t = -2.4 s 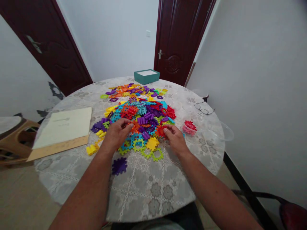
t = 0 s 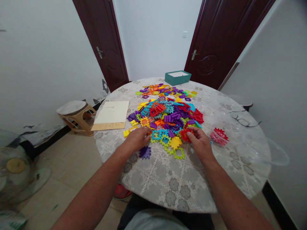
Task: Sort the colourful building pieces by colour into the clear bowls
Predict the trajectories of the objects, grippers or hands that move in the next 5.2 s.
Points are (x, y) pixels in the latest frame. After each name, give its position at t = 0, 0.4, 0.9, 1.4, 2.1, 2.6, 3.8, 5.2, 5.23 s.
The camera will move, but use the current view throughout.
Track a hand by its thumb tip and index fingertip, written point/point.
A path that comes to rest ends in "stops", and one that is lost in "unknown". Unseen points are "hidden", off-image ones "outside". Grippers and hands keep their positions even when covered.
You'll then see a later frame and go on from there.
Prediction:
stack of red building pieces: (185, 135) (186, 134) (186, 134) (185, 133) (184, 133) (186, 133) (221, 129) (218, 131) (218, 131)
red lattice building pieces: (157, 110) (157, 110) (157, 110) (157, 109) (156, 116) (182, 131) hidden hidden hidden
small bunch of red building pieces: hidden hidden hidden hidden hidden (155, 115) (156, 115) (182, 133) (182, 133)
left hand: (150, 136)/(153, 132) (150, 131)/(154, 121) (149, 126)/(151, 119) (152, 112)/(150, 107) (157, 118)/(155, 119) (180, 135)/(181, 135) (158, 119)/(154, 112) (180, 139)/(184, 130) (181, 140)/(185, 130)
right hand: (187, 132)/(188, 128) (187, 133)/(187, 128) (187, 132)/(188, 126) (185, 133)/(186, 128) (183, 135)/(184, 130) (189, 131)/(188, 128) (218, 128)/(223, 123) (181, 135)/(181, 127) (181, 135)/(181, 128)

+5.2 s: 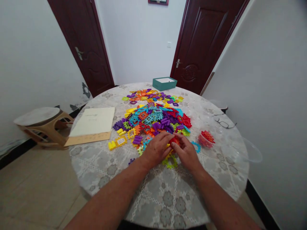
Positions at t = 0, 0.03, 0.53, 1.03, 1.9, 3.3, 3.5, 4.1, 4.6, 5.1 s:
small bunch of red building pieces: (175, 141) (174, 141) (189, 133) (209, 133) (208, 134) hidden hidden hidden hidden hidden
red-orange building piece: hidden hidden hidden hidden hidden (160, 130) (166, 130) (173, 142) (211, 135) (209, 135)
left hand: (172, 147)/(176, 137) (173, 148)/(177, 138) (146, 127)/(146, 121) (145, 129)/(144, 124) unknown
right hand: (172, 143)/(173, 134) (173, 142)/(172, 135) (190, 138)/(193, 128) (212, 135)/(213, 129) (214, 136)/(213, 129) (206, 139)/(201, 132) (182, 143)/(176, 134) (179, 139)/(177, 137) (217, 135)/(213, 132) (207, 134)/(205, 131)

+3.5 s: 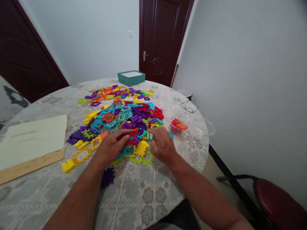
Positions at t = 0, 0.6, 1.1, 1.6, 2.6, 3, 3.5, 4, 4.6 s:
red-orange building piece: (135, 130) (144, 140) (179, 123) (177, 124) (178, 125) hidden hidden hidden hidden
solid blue gear piece: (152, 136) (152, 136) (152, 136) (152, 136) (147, 135) (127, 135) (115, 129) (122, 133) (124, 133)
blue square frame piece: (171, 135) (171, 135) (171, 135) (171, 135) hidden hidden (164, 138) (151, 140) hidden
left hand: (131, 136)/(133, 132) (139, 140)/(137, 139) (128, 133)/(127, 135) (112, 128)/(113, 128) (131, 135)/(131, 132) (128, 134)/(128, 134) (114, 129)/(114, 125) (121, 133)/(122, 125) (122, 130)/(122, 126)
right hand: (153, 139)/(147, 131) (150, 136)/(148, 134) (183, 122)/(181, 120) (175, 123)/(173, 121) (151, 132)/(151, 132) (156, 135)/(154, 132) (164, 140)/(164, 137) (156, 135)/(153, 135) (139, 126)/(135, 124)

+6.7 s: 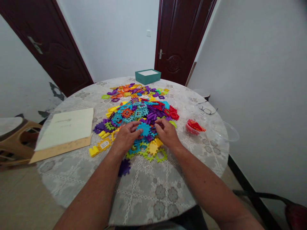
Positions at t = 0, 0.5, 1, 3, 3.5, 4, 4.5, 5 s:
solid blue gear piece: (144, 130) (138, 124) (140, 126) (225, 119) (214, 133) (212, 135) stops
blue square frame piece: hidden hidden hidden (135, 148) (135, 148) (135, 148) (135, 148) (150, 144)
left hand: (144, 130)/(142, 123) (138, 125)/(134, 120) (139, 125)/(136, 121) (141, 124)/(139, 122) (132, 122)/(131, 120) (125, 121)/(125, 119) (119, 121)/(119, 119) (121, 121)/(121, 119)
right hand: (156, 126)/(154, 125) (157, 135)/(157, 130) (162, 122)/(161, 123) (231, 119)/(231, 113) (217, 130)/(217, 125) (217, 127)/(215, 127) (151, 145)/(146, 138) (151, 143)/(147, 136)

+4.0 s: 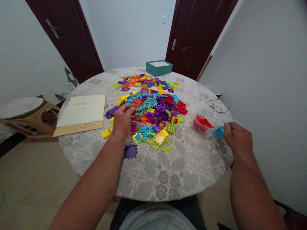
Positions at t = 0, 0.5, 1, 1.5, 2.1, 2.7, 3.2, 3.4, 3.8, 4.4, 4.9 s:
blue square frame piece: (142, 135) (142, 135) (157, 133) (165, 126) (157, 125) (142, 115) (144, 116) (147, 116) (154, 120) (157, 123) (159, 124)
blue lattice building pieces: (149, 131) (149, 131) (151, 129) (155, 128) (158, 126) (154, 128) (157, 123) (161, 121) (158, 126) (160, 125) (162, 125)
left hand: (136, 108)/(135, 107) (130, 108)/(130, 106) (132, 108)/(132, 106) (148, 118)/(149, 115) (160, 129)/(164, 123) (142, 111)/(141, 108) (143, 114)/(142, 109) (147, 115)/(145, 111) (155, 121)/(155, 115) (157, 123)/(159, 120) (159, 127)/(164, 122)
right hand: (227, 125)/(224, 125) (159, 133)/(154, 127) (158, 133)/(154, 125) (165, 126)/(162, 122) (163, 123)/(163, 122) (161, 126)/(159, 122) (159, 126)/(157, 123) (163, 122)/(162, 122) (158, 126)/(157, 121) (165, 119)/(164, 115) (165, 119)/(165, 116)

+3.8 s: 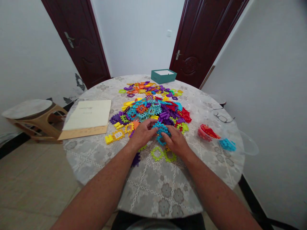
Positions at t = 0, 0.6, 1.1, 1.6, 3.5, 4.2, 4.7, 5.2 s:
blue square frame piece: (159, 127) (161, 130) (164, 131) (163, 130) hidden hidden hidden hidden
blue lattice building pieces: (162, 134) (164, 132) (166, 133) (164, 131) (231, 135) (227, 140) (226, 141) (229, 141)
left hand: (159, 129)/(159, 123) (161, 130)/(163, 127) (164, 135)/(168, 130) (164, 132)/(165, 125) unknown
right hand: (163, 133)/(161, 128) (169, 127)/(169, 123) (169, 127)/(169, 123) (168, 128)/(167, 123) (231, 136)/(231, 131) (228, 135)/(228, 136) (231, 135)/(228, 136) (188, 147)/(181, 139)

